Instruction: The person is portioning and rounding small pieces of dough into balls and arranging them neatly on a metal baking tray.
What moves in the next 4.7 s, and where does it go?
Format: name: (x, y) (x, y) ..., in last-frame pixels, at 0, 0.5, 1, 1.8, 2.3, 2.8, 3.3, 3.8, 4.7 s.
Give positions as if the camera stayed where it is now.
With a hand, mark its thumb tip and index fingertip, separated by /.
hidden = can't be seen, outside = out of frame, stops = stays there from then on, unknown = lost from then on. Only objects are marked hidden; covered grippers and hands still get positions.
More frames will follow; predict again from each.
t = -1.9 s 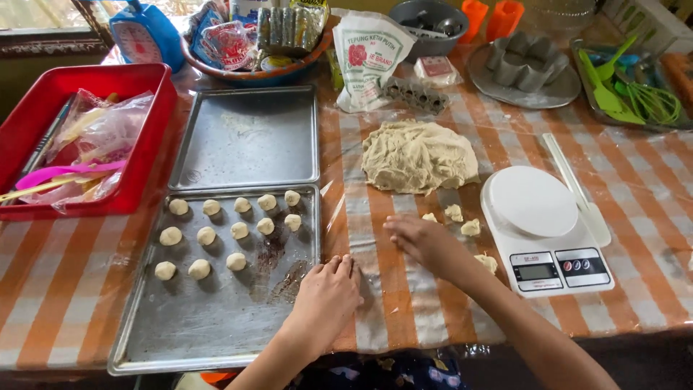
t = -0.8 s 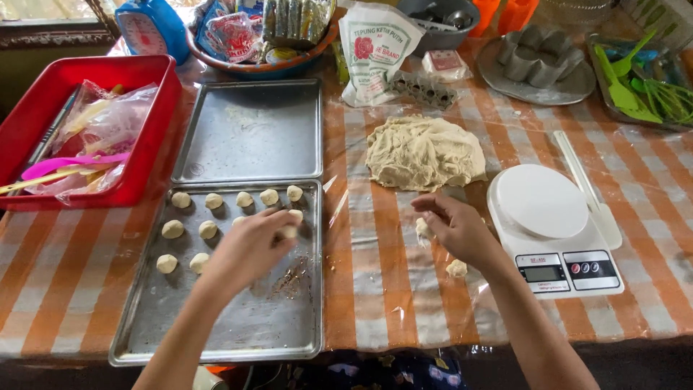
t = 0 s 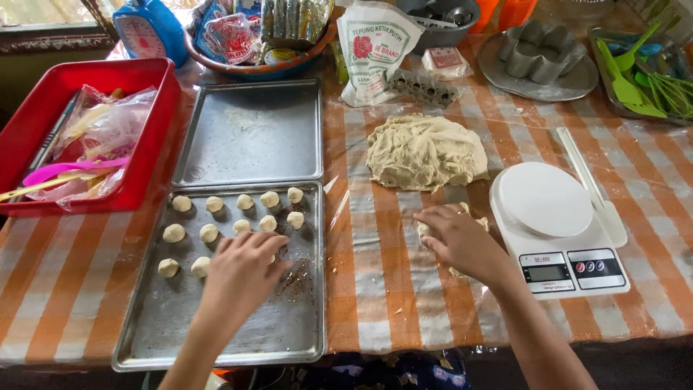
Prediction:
small dough ball: (423, 230) (434, 211) (466, 199) (419, 219) (391, 230) hidden hidden hidden hidden
left hand: (289, 265)/(288, 238) (390, 299)/(383, 264) (389, 302)/(382, 264) (389, 299)/(384, 264) (390, 303)/(385, 269) stops
right hand: (422, 241)/(412, 215) (428, 209)/(416, 204) (449, 203)/(450, 202) (383, 238)/(382, 223) (384, 235)/(383, 204) (385, 229)/(383, 200) (388, 230)/(387, 201) (383, 233)/(382, 202) (378, 256)/(370, 226)

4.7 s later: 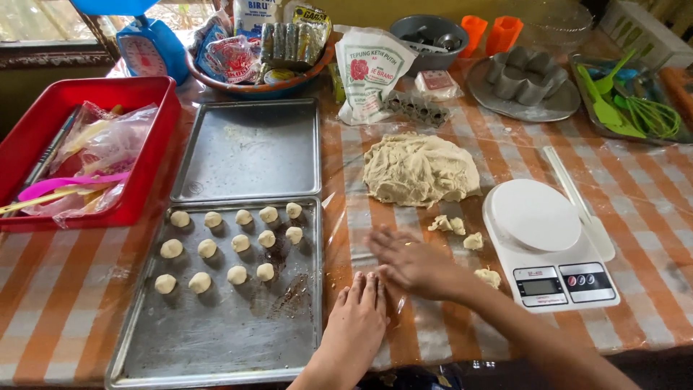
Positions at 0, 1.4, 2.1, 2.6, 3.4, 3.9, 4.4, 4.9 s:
right hand: (375, 270)/(367, 240) (336, 258)/(329, 226) (374, 262)/(359, 247) (390, 266)/(367, 241) (370, 249)/(359, 223) (364, 239)/(357, 217) (370, 239)/(366, 219) (371, 263)/(361, 232)

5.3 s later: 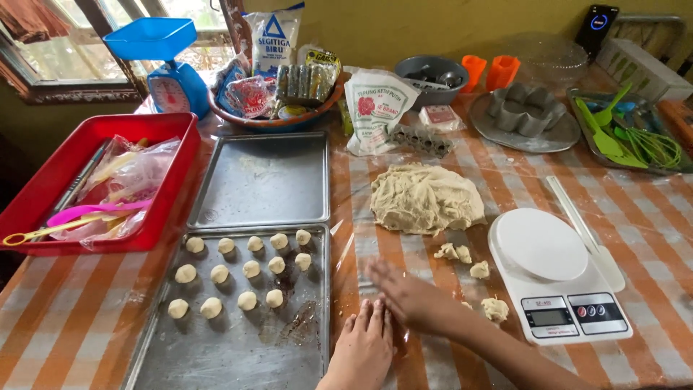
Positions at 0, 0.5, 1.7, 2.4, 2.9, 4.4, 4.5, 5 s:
small dough ball: hidden hidden hidden hidden (315, 271) (306, 295) stops
left hand: (388, 341)/(387, 310) (389, 341)/(387, 309) (391, 346)/(389, 307) (389, 278)/(409, 264) (313, 279)/(321, 267) (374, 325)/(378, 288) (378, 336)/(376, 290) (379, 322)/(378, 288)
right hand: (379, 294)/(365, 264) (378, 298)/(363, 272) (385, 270)/(379, 244) (430, 235)/(415, 226) (439, 239)/(423, 230) (404, 277)/(391, 266) (394, 269)/(383, 250) (387, 293)/(372, 272)

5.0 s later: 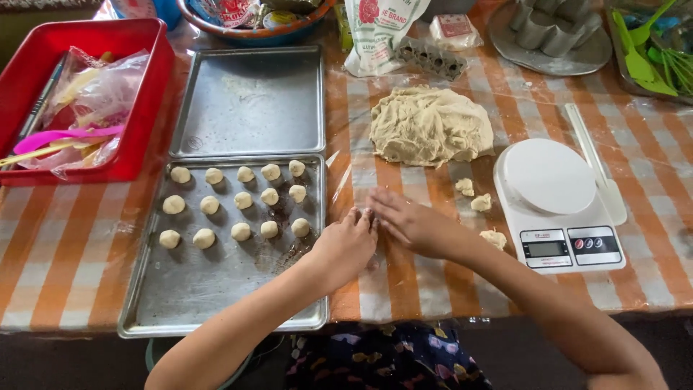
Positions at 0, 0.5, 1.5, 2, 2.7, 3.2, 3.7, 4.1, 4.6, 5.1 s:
left hand: (374, 254)/(375, 221) (371, 266)/(372, 224) (374, 264)/(374, 222) (374, 265)/(375, 217) (355, 241)/(377, 217) (351, 243)/(376, 219) (352, 243)/(376, 220) (355, 240)/(376, 218) (370, 255)/(374, 221) (377, 264)/(376, 218)
right hand: (384, 226)/(369, 205) (394, 224)/(375, 205) (374, 195)/(372, 168) (375, 217)/(356, 195) (401, 233)/(393, 197) (396, 202)/(395, 174) (377, 197)/(375, 174) (402, 208)/(391, 185) (391, 217)/(357, 187) (387, 226)/(367, 203)

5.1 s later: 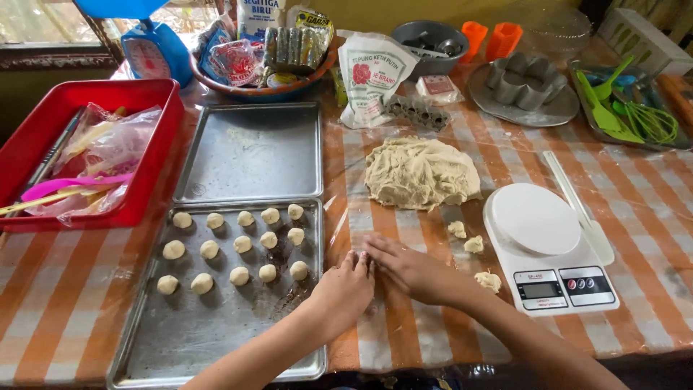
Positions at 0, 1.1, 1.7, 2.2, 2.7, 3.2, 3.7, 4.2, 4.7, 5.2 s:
small dough ball: hidden hidden (362, 239) (390, 253) (416, 267) (294, 291) (156, 318) (157, 313) stops
small dough ball: hidden (455, 285) (455, 285) (455, 285) (455, 285) (454, 287) (454, 281) (479, 287) hidden hidden
left hand: (374, 307)/(372, 261) (373, 312)/(371, 259) (373, 312)/(371, 263) (351, 289)/(367, 267) (404, 272)/(411, 253) (306, 279)/(321, 260) (167, 327)/(165, 305) (171, 324)/(163, 300) (396, 296)/(385, 265) (380, 326)/(377, 278)
right hand: (383, 268)/(363, 246) (389, 242)/(381, 216) (355, 237)/(347, 214) (352, 249)/(339, 227) (429, 239)/(414, 222) (448, 294)/(438, 287) (449, 294)/(442, 286) (479, 301)/(472, 294) (377, 243)/(371, 226) (373, 263)/(363, 234)

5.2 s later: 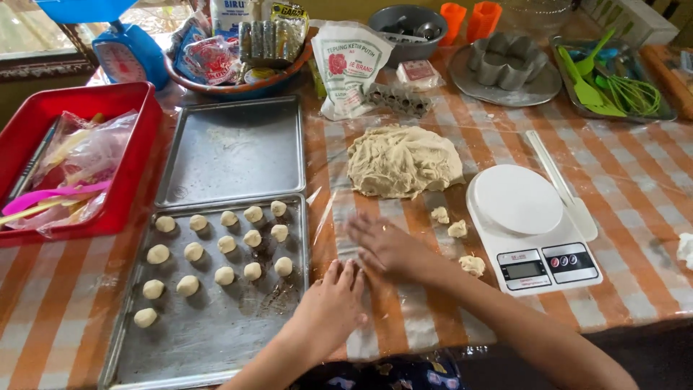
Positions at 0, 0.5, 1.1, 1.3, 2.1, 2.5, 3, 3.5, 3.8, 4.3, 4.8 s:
left hand: (366, 316)/(360, 269) (356, 287)/(349, 237) (352, 276)/(348, 238) (349, 270)/(348, 241) (360, 286)/(347, 241) (358, 290)/(346, 244) (359, 289)/(346, 243) (356, 288)/(345, 243) (358, 280)/(347, 242) (359, 287)/(345, 246) (358, 281)/(346, 245)
right hand: (353, 255)/(344, 226) (375, 249)/(357, 227) (360, 240)/(342, 222) (376, 252)/(351, 239) (368, 239)/(358, 217) (370, 238)/(355, 211) (355, 230)/(340, 210) (351, 235)/(333, 214) (369, 230)/(353, 208) (359, 227)/(344, 208) (348, 230)/(333, 208)

